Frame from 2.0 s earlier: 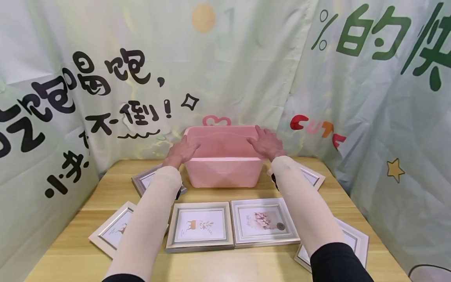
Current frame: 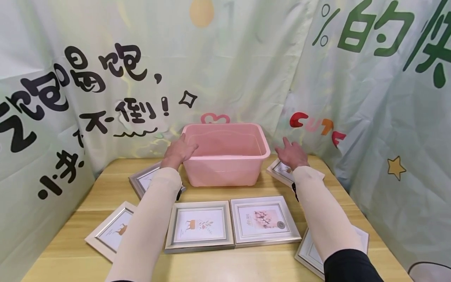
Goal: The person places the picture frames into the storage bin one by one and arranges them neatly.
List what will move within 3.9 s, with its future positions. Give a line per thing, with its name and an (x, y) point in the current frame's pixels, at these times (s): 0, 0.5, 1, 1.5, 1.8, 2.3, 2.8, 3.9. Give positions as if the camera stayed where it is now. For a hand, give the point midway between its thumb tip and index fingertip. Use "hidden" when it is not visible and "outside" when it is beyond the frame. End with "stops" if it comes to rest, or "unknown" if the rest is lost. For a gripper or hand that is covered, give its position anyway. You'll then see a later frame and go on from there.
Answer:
right hand: (285, 142) (290, 149) (297, 153) (299, 159) (303, 163) (306, 168) (308, 173) (307, 176)

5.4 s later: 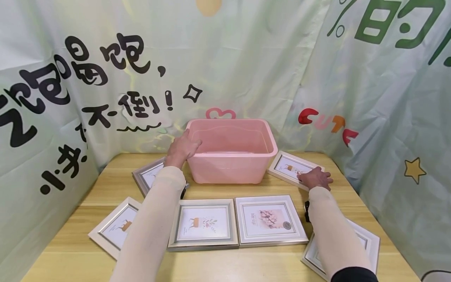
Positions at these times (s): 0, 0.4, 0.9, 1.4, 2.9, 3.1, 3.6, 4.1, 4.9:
small cream picture frame with deer print: (298, 170) (298, 170) (298, 171) (300, 171) (300, 166) (299, 164) (298, 163) (296, 162) (295, 161)
right hand: (313, 176) (320, 178) (322, 177) (326, 175) (318, 165) (316, 163) (313, 162) (311, 157) (309, 149)

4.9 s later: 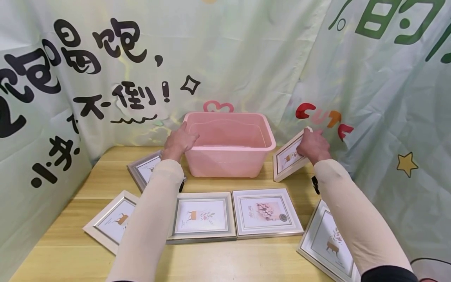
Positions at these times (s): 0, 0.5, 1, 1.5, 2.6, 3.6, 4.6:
small cream picture frame with deer print: (292, 155) (292, 154) (291, 153) (293, 152) (297, 133) (297, 117) (295, 103)
right hand: (307, 143) (305, 139) (305, 132) (307, 126) (310, 108) (316, 92) (317, 77)

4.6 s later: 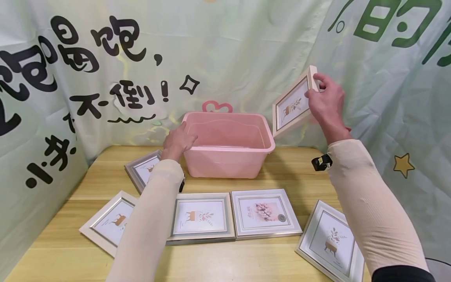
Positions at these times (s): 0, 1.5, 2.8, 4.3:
small cream picture frame with deer print: (295, 103) (274, 115) (267, 127) (260, 136)
right hand: (317, 78) (292, 90) (280, 106) (268, 121)

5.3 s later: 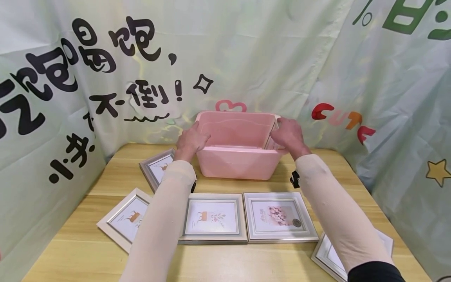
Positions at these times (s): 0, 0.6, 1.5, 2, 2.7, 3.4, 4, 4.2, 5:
right hand: (281, 125) (274, 122) (287, 137) (296, 156) (302, 177) (311, 190) (328, 204) (332, 208) (345, 220)

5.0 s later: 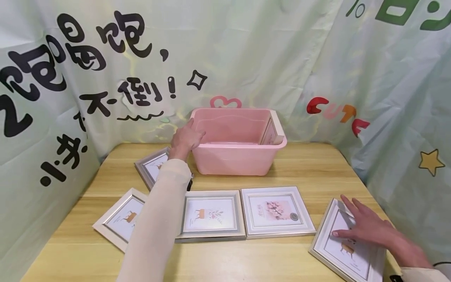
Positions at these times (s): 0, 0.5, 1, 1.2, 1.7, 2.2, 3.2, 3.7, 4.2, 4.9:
silver picture frame with deer print: (350, 242) (351, 243) (352, 242) (353, 242) (356, 240) (362, 235) (371, 228) (374, 224) (378, 221) (378, 218)
right hand: (341, 213) (339, 217) (343, 219) (343, 217) (344, 212) (349, 206) (356, 199) (361, 196) (364, 193) (372, 195)

